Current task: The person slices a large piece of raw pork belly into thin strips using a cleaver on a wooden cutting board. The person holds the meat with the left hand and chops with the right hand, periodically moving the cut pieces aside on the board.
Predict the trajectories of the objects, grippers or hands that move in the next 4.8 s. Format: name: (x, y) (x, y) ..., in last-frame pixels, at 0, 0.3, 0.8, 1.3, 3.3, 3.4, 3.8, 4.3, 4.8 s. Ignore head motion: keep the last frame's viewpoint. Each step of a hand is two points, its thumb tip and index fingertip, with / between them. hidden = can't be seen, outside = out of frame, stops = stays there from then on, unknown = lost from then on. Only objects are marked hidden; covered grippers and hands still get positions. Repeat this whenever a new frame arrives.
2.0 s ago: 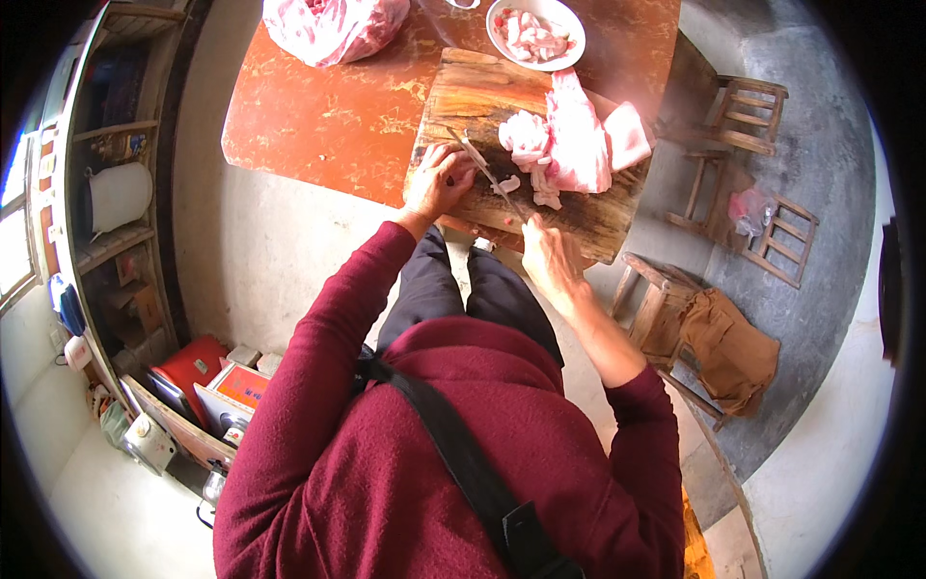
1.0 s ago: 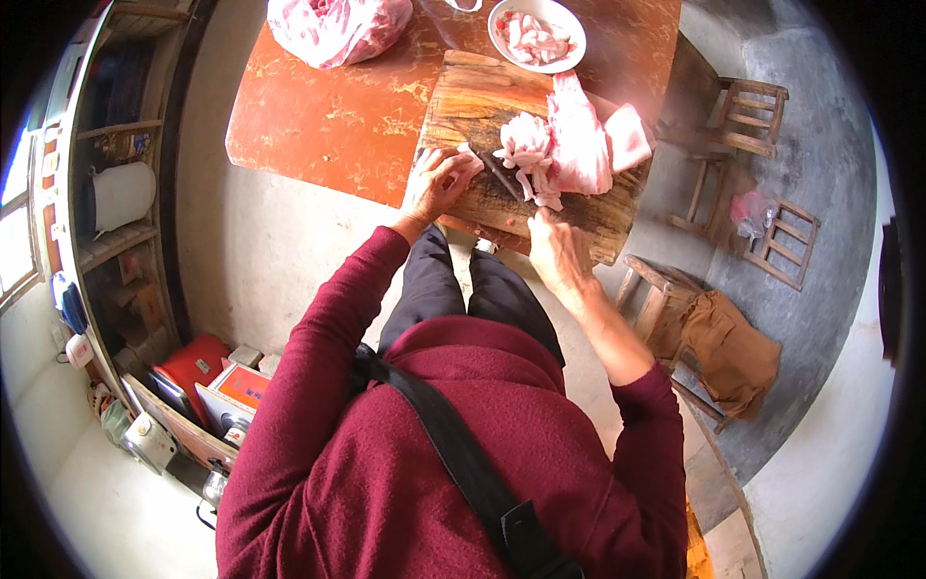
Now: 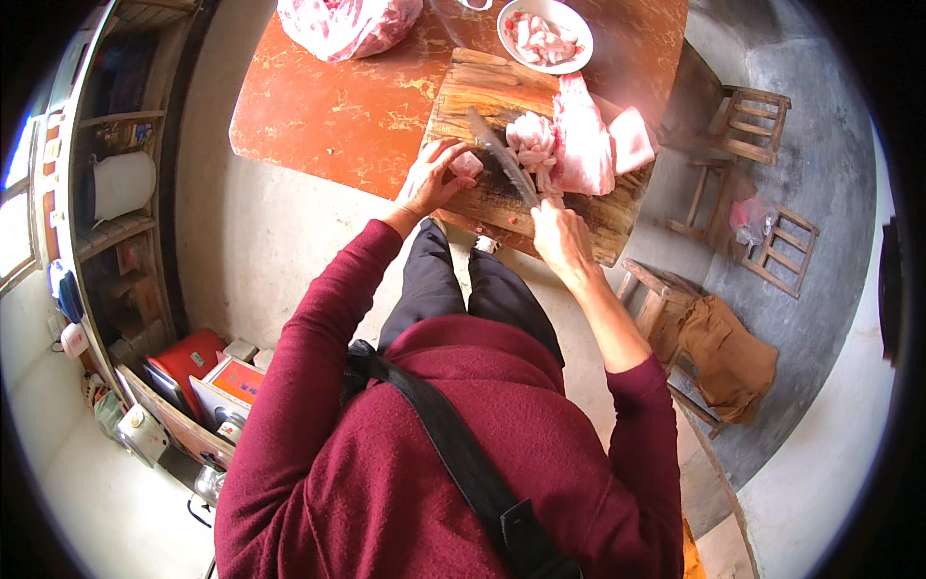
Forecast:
steel cleaver: (503, 156) (534, 156) (523, 158) (493, 180) (461, 143) (448, 125) (483, 171) (494, 189) (464, 148)
left hand: (471, 180)/(473, 148) (466, 178)/(477, 164) (462, 153)/(440, 150) (474, 176)/(476, 165) stops
right hand: (537, 211)/(544, 216) (555, 214)/(562, 220) (546, 218)/(552, 223) (531, 243)/(533, 237) (491, 199)/(492, 195) (481, 182)/(485, 180) (522, 229)/(525, 227) (533, 255)/(533, 252) (506, 211)/(506, 210)

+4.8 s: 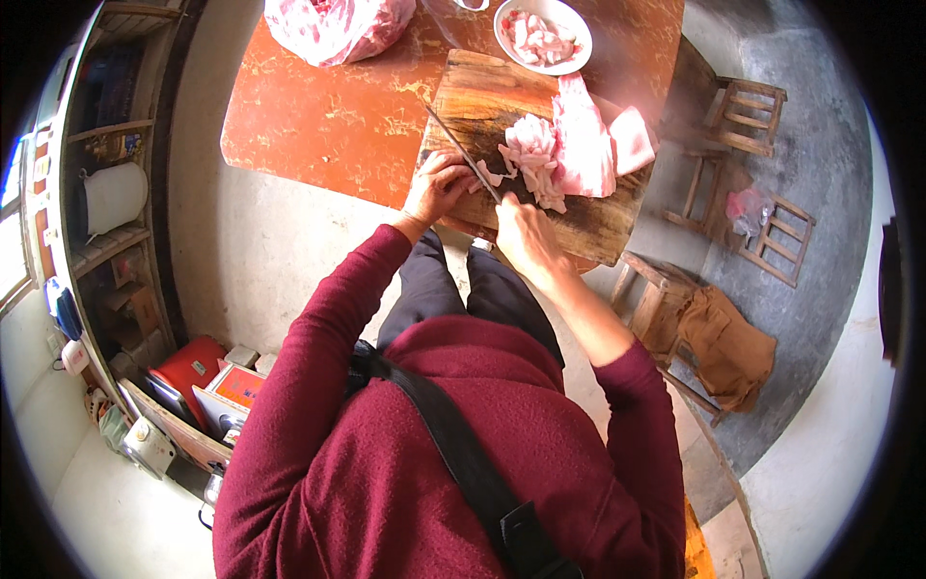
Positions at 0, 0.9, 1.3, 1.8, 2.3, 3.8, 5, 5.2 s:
steel cleaver: (463, 152) (496, 192) (481, 170) (468, 145) (501, 179) (469, 157) (522, 138) (569, 141)
left hand: (471, 180)/(471, 170) (471, 182)/(471, 172) (469, 181)/(470, 171) (469, 184)/(473, 177) (465, 185)/(476, 172) (462, 187)/(472, 180) (469, 166)/(471, 153) (495, 120)/(501, 111)
right hand: (508, 215)/(508, 213) (535, 251)/(535, 253) (520, 235)/(523, 236) (505, 205)/(508, 205) (533, 238)/(536, 240) (512, 207)/(520, 214) (547, 194)/(556, 201) (578, 199)/(584, 208)

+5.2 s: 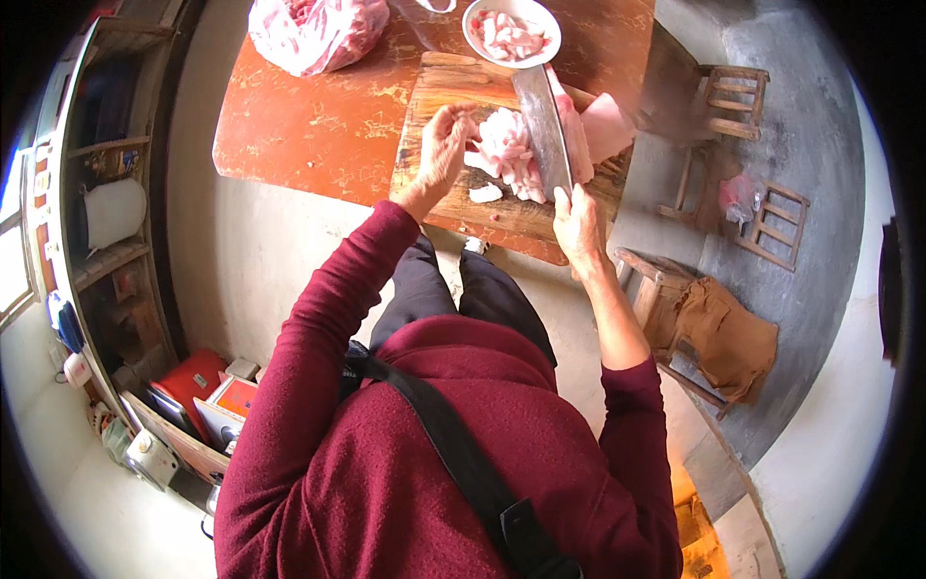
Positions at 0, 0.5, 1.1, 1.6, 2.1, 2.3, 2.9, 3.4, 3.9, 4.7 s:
steel cleaver: (544, 133) (514, 178) (553, 193) (512, 176) (563, 199) (560, 218) (541, 237) (525, 232) (549, 126) (603, 126)
pile of thin pork slices: (505, 151) (505, 151) (505, 151) (505, 151) (513, 159) (517, 171) (512, 170) (505, 169) (522, 53) (513, 32)
left hand: (468, 116)/(474, 108) (510, 82)/(529, 85) (476, 141)/(472, 139) (473, 180)/(470, 181) (524, 134)/(512, 115) (515, 175)/(511, 160) (487, 183)/(513, 145) (505, 178)/(505, 162) (520, 76)/(514, 37) (531, 164)/(533, 143)
right hand: (556, 189)/(564, 199) (530, 222)/(535, 223) (559, 250)/(564, 257) (529, 231)/(536, 235) (565, 254)/(569, 262) (565, 275)/(568, 282) (538, 290)/(542, 298) (518, 281)/(519, 295) (554, 188)/(556, 176) (594, 186)/(591, 189)

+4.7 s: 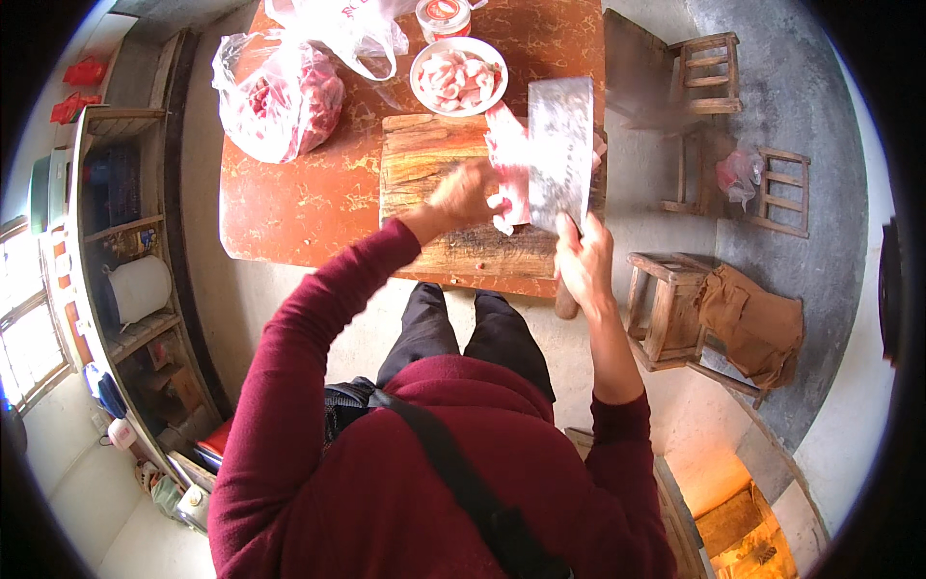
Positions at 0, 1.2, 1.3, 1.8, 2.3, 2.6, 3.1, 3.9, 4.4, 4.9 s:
steel cleaver: (560, 153) (623, 218) (623, 217) (613, 230) (590, 217) (573, 222) (560, 229) (545, 229) (571, 210) (550, 208)
long slab of pork belly: (509, 156) (520, 171) (521, 170) (496, 210) (479, 204) (466, 207) (459, 208) (478, 214) (450, 162) (476, 198)
left hand: (505, 205)/(502, 182) (514, 172)/(530, 145) (516, 173)/(530, 149) (488, 220)/(497, 205) (471, 209)/(467, 202) (451, 214)/(446, 212) (390, 198)/(383, 204) (460, 244)/(460, 223) (432, 159)/(453, 164) (489, 228)/(502, 228)
right hand: (562, 218)/(561, 220) (608, 275)/(601, 288) (607, 277)/(601, 289) (602, 287)/(594, 296) (586, 280)/(581, 288) (571, 286)/(569, 293) (561, 291)/(561, 298) (550, 290)/(553, 303) (570, 275)/(571, 289) (560, 273)/(565, 283)

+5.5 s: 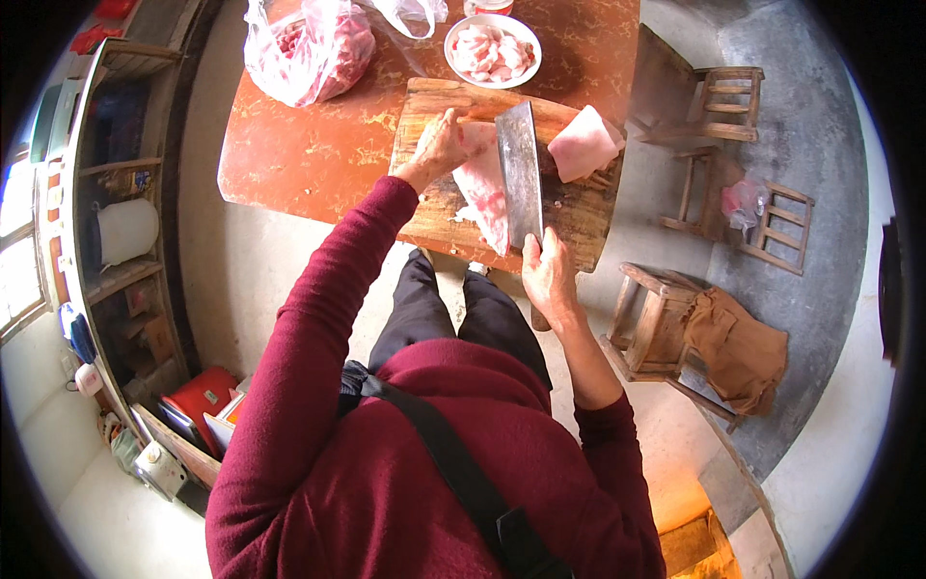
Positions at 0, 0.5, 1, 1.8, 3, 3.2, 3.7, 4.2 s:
steel cleaver: (519, 174) (513, 171) (490, 163) (464, 132) (490, 172) (471, 139) (461, 121) (509, 136)
long slab of pork belly: (485, 184) (479, 181) (479, 181) (480, 169) (479, 176) (474, 162) (464, 163) (464, 184)
left hand: (481, 143)/(470, 121) (465, 148)/(448, 131) (467, 152)/(463, 136) (466, 162)/(466, 147) (479, 195)/(480, 184) (483, 197)/(482, 189) (475, 194)/(475, 180) (438, 153)/(426, 133)
right hand: (528, 236)/(537, 243) (526, 233)/(533, 239) (509, 226)/(518, 229) (477, 201)/(491, 196) (514, 237)/(519, 234) (496, 201)/(503, 200) (485, 182)/(492, 180) (523, 195)/(533, 200)

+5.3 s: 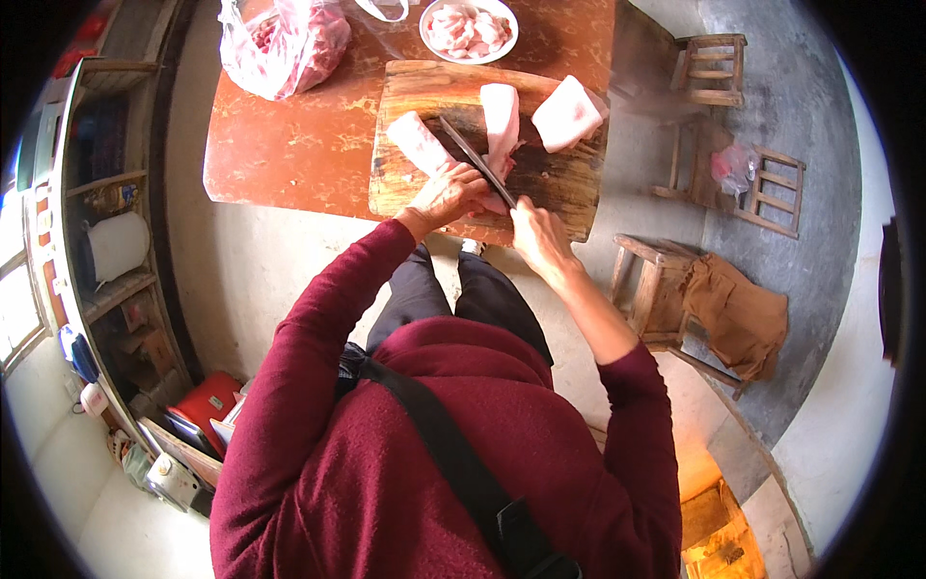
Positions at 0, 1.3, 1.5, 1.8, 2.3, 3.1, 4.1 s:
steel cleaver: (477, 161) (535, 200) (535, 200) (532, 194) (511, 183) (479, 140) (462, 114)
long slab of pork belly: (438, 162) (438, 158) (442, 153) (429, 130) (437, 166) (426, 162) (423, 170)
left hand: (480, 204)/(487, 193) (426, 170)/(437, 153) (430, 163)/(439, 148) (434, 134)/(440, 114) (450, 182)/(444, 138) (466, 142)/(471, 124) (468, 142)/(470, 133)
right hand: (521, 219)/(523, 215) (548, 257)/(555, 265) (546, 257)/(553, 266) (545, 253)/(550, 262) (533, 244)/(541, 250) (522, 204)/(523, 198) (501, 171)/(504, 168)

